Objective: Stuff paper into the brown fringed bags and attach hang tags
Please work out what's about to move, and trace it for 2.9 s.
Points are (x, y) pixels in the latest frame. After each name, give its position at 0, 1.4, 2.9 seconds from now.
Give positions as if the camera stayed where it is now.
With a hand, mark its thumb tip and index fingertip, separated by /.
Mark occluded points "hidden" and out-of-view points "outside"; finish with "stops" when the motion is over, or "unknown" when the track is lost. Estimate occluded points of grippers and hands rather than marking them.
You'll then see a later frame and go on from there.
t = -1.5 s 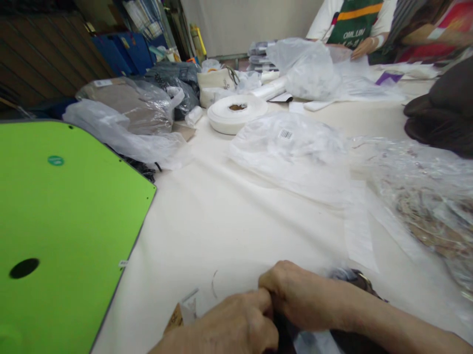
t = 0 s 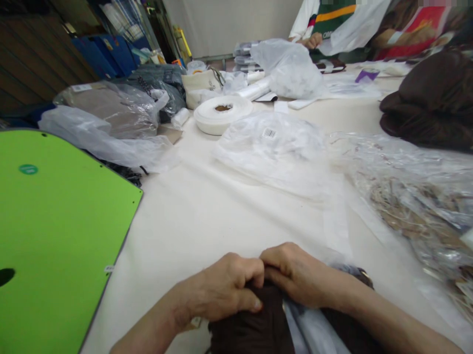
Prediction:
brown fringed bag with wrapped strap and hang tag: (288, 320) outside outside
left hand: (254, 307)/(254, 296) outside outside
right hand: (267, 275)/(264, 286) outside outside

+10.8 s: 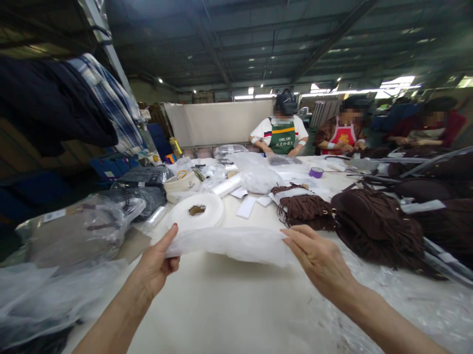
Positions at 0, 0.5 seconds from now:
translucent white plastic bag with barcode: (231, 244) (226, 285)
left hand: (182, 227)/(175, 239) (171, 268)/(169, 268)
right hand: (289, 238)/(281, 241) (297, 324)/(302, 302)

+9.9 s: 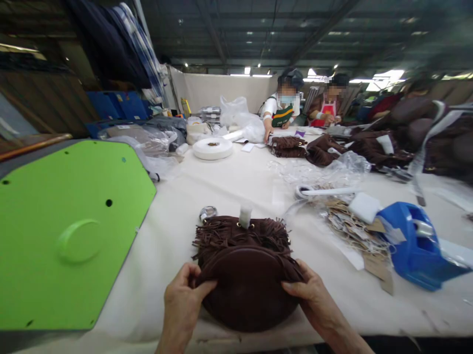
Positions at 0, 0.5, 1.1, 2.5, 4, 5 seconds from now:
brown fringed drawstring bag: (246, 270) (248, 271) (243, 268) (247, 259) (251, 255) (251, 252)
left hand: (216, 276)/(201, 279) (208, 279)/(193, 273) (214, 270)/(202, 266) (210, 270)/(203, 269) (204, 271)/(211, 269) (265, 296)/(267, 261)
right hand: (283, 285)/(284, 269) (288, 281)/(287, 260) (277, 273)/(289, 265) (290, 269)/(290, 260) (292, 268)/(294, 265) (286, 275)/(280, 258)

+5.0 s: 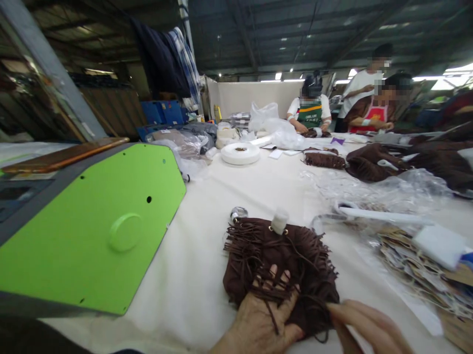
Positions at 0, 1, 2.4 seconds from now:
left hand: (295, 333)/(299, 291) (229, 277)/(238, 269) (201, 227)/(201, 236)
right hand: (326, 316)/(318, 292) (291, 306)/(286, 275) (291, 301)/(286, 273)

